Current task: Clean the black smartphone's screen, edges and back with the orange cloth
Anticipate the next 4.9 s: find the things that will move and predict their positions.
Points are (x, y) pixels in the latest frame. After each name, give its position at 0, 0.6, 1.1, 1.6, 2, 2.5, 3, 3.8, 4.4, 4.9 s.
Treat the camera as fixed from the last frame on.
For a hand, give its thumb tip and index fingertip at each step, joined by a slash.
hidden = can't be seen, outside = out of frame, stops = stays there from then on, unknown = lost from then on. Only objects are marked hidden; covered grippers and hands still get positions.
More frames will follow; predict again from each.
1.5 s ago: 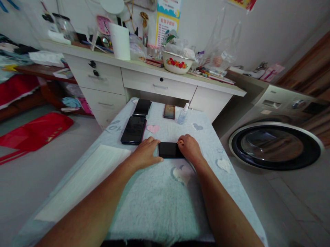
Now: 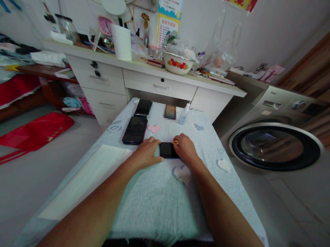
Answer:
small orange cloth: (176, 143) (168, 144) (172, 143) (165, 143) (161, 143) (163, 143) (163, 144) (164, 152) (165, 156) (167, 154)
right hand: (175, 143)/(174, 143) (168, 144)/(166, 144) (172, 143)/(170, 142) (165, 142)/(162, 142) (162, 143)/(159, 144) (163, 143)/(160, 143) (163, 144)/(159, 145) (164, 152)/(160, 154) (164, 156)/(161, 159) (167, 154)/(163, 155)

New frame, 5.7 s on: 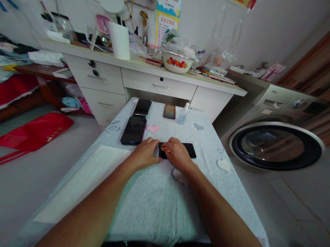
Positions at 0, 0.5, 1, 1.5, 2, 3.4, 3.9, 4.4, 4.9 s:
small orange cloth: (165, 149) (171, 146) (171, 145) (170, 147) (176, 146) (182, 148) (169, 151) (180, 147) (188, 147)
right hand: (165, 149)/(162, 149) (171, 146)/(169, 146) (171, 145)/(169, 145) (169, 146)/(168, 146) (175, 146)/(173, 146) (183, 148)/(181, 148) (170, 150)/(167, 150) (180, 147)/(178, 147) (188, 146)/(186, 147)

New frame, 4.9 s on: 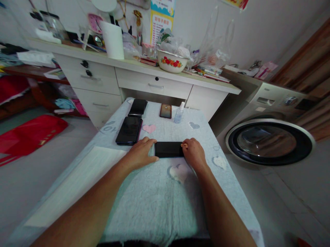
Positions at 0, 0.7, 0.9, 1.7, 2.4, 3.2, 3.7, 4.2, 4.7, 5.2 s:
small orange cloth: (184, 145) (177, 148) (173, 150) (178, 148) (165, 153) (176, 150) (169, 152) (163, 157) (168, 156) (179, 155)
right hand: (184, 145)/(182, 146) (177, 148)/(175, 148) (173, 150)/(171, 149) (177, 149)/(175, 149) (165, 154)/(162, 153) (176, 150)/(174, 150) (170, 153)/(167, 152) (163, 157)/(159, 157) (169, 157)/(165, 157) (179, 157)/(175, 156)

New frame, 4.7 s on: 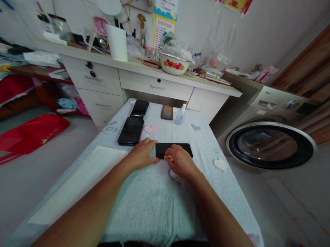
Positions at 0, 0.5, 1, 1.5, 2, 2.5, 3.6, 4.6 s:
small orange cloth: (169, 157) (180, 156) (187, 155) (191, 155) (196, 154) (191, 152) (189, 148) (196, 143)
left hand: (158, 159)/(158, 144) (158, 158)/(158, 144) (158, 159)/(159, 144) (158, 159)/(159, 144) (158, 159)/(159, 144) (159, 153)/(160, 144) stops
right hand: (170, 158)/(166, 158) (180, 158)/(176, 158) (187, 157)/(183, 157) (191, 157)/(187, 156) (196, 156)/(193, 156) (190, 154)/(187, 154) (188, 148)/(186, 148) (192, 142)/(191, 143)

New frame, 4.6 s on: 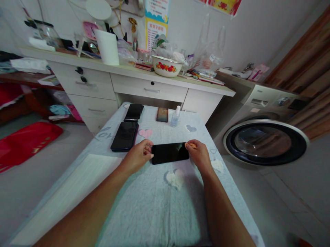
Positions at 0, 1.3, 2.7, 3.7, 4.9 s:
small orange cloth: (191, 145) (184, 147) (166, 157) stops
left hand: (153, 156)/(154, 147) (154, 155)/(154, 152) (155, 158)/(154, 155) stops
right hand: (187, 144)/(186, 146) (183, 145)/(180, 144) (164, 154)/(159, 152) (166, 155)/(160, 153) (163, 156)/(158, 154)

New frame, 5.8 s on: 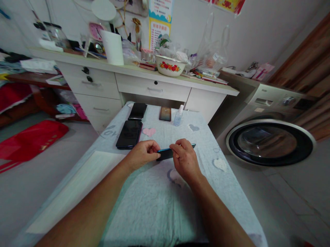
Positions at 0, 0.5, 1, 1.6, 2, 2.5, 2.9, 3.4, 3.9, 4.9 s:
small orange cloth: (175, 153) (172, 154) (171, 155) (169, 157) (171, 156) (174, 155) (173, 155) (172, 154) (186, 148) (181, 150)
right hand: (175, 150)/(168, 148) (172, 151)/(165, 149) (165, 154)/(156, 150) (169, 152)/(163, 152) (165, 155)/(156, 151) (173, 151)/(167, 150) (167, 154)/(159, 151) (173, 151)/(165, 150) (186, 145)/(179, 142) (181, 147)/(174, 144)

